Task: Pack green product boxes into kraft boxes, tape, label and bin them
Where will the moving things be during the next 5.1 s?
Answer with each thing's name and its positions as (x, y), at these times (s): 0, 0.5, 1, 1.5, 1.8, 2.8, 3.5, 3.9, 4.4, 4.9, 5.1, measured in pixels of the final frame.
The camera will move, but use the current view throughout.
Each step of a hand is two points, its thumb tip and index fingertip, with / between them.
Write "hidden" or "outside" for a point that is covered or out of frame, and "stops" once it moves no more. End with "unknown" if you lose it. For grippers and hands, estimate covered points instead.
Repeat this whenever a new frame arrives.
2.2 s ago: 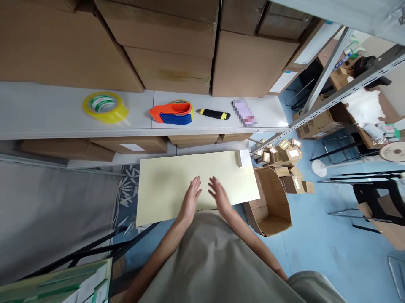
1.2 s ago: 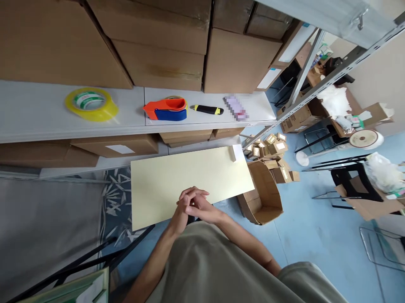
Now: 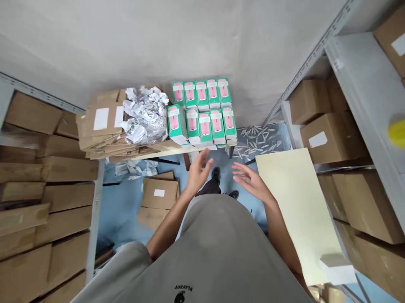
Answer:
green and pink product box: (177, 123) (172, 121) (178, 117) (230, 117) (269, 146) (346, 201) (323, 181) (305, 176) (311, 170) (335, 187) (337, 189)
left hand: (213, 158)/(210, 149) (180, 142)/(172, 138) (188, 144)/(184, 130) (218, 143)/(228, 139) (259, 149)/(259, 145) (319, 206)/(321, 190) (299, 181)/(304, 170) (289, 165)/(298, 161) (327, 165)/(327, 159) (345, 171)/(339, 173) (339, 184)/(332, 182)
right hand: (234, 177)/(232, 163) (178, 132)/(180, 130) (177, 130)/(190, 124) (229, 135)/(237, 139) (265, 161)/(268, 163) (325, 205)/(328, 204) (328, 195)/(344, 200) (314, 194)/(321, 196) (296, 180)/(293, 183) (323, 200)/(307, 198) (327, 202)/(307, 197)

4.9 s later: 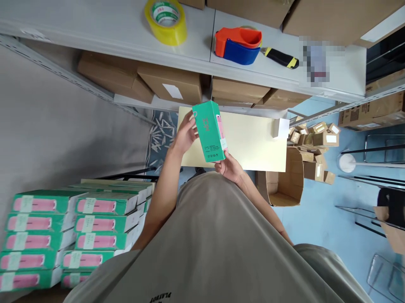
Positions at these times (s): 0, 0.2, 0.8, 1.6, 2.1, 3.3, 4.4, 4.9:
green and pink product box: (210, 131) (215, 128) (224, 125) (224, 122) (227, 125) (218, 124) (220, 126) (221, 131)
left hand: (194, 117)/(200, 112) (207, 127)/(209, 122) (222, 125)/(209, 112) (223, 147)/(213, 137) (217, 148)/(211, 140) (218, 149)/(208, 140) (218, 151)/(205, 137) (203, 142)/(205, 142)
right hand: (220, 147)/(218, 154) (224, 142)/(218, 152) (222, 148)/(229, 133) (224, 140)/(231, 128) (229, 137)/(229, 131) (221, 135)/(225, 127) (227, 128)/(227, 121) (225, 129)/(228, 119)

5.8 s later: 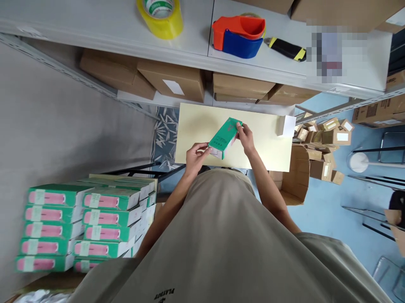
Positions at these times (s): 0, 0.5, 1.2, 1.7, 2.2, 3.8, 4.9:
green and pink product box: (225, 138) (210, 142) (188, 127) (187, 122) stops
kraft box with white labels: hidden hidden hidden hidden outside outside (194, 233)
left hand: (213, 148)/(208, 144) (203, 128)/(200, 126) (187, 140)/(182, 142) (178, 146)/(176, 145) (171, 212)/(173, 209) outside (152, 245)/(151, 228)
right hand: (238, 121)/(234, 126) (219, 142)/(217, 152) (189, 120)/(190, 112) (184, 125)/(186, 117) (185, 185)/(185, 180) outside (234, 193)/(232, 184)

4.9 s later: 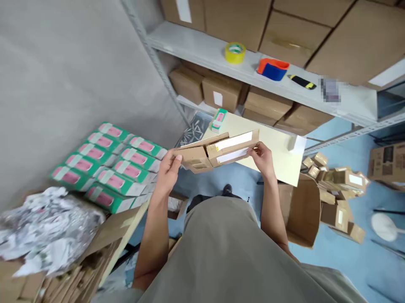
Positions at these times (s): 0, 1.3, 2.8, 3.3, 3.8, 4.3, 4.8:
kraft box with white labels: (216, 151) (250, 128) (253, 130) (249, 136) (249, 130) (249, 131) (250, 125)
left hand: (182, 154)/(182, 150) (235, 134)/(234, 130) (238, 132)/(235, 130) (236, 128)/(238, 138) (237, 123)/(235, 131) (241, 127)/(236, 129) (247, 101)/(247, 99)
right hand: (249, 149)/(248, 146) (263, 135)/(261, 142) (261, 135)/(261, 136) unknown

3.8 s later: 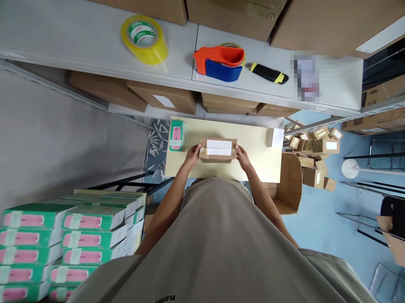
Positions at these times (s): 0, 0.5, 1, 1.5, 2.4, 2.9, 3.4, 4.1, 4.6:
orange and blue tape dispenser: (220, 63) (220, 63) (220, 63) (219, 99) (219, 157) (218, 159) (224, 158) (223, 143) (223, 146)
left hand: (201, 143)/(203, 147) (207, 146)/(204, 146) (202, 120)/(202, 115) (208, 114)/(208, 108) (211, 144)/(211, 145) (208, 151)/(208, 150) (201, 147)/(201, 149) (190, 140)/(190, 143) (201, 144)/(199, 149)

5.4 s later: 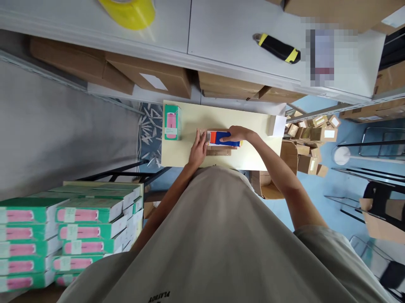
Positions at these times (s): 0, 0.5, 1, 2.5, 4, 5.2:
kraft box with white labels: (219, 145) (224, 145) (225, 143) (224, 144) (226, 150) (222, 137)
orange and blue tape dispenser: (224, 138) (226, 139) (257, 146) (250, 132) (215, 20) (219, 32)
left hand: (207, 143)/(206, 131) (208, 144)/(207, 133) (209, 144)/(207, 132) (208, 145)/(206, 135) (217, 94)/(209, 61) (202, 153)/(204, 147)
right hand: (218, 144)/(229, 141) (222, 146)/(234, 146) (254, 151)/(263, 151) (254, 137)/(257, 135) (206, 3)/(214, 20) (230, 154)/(234, 148)

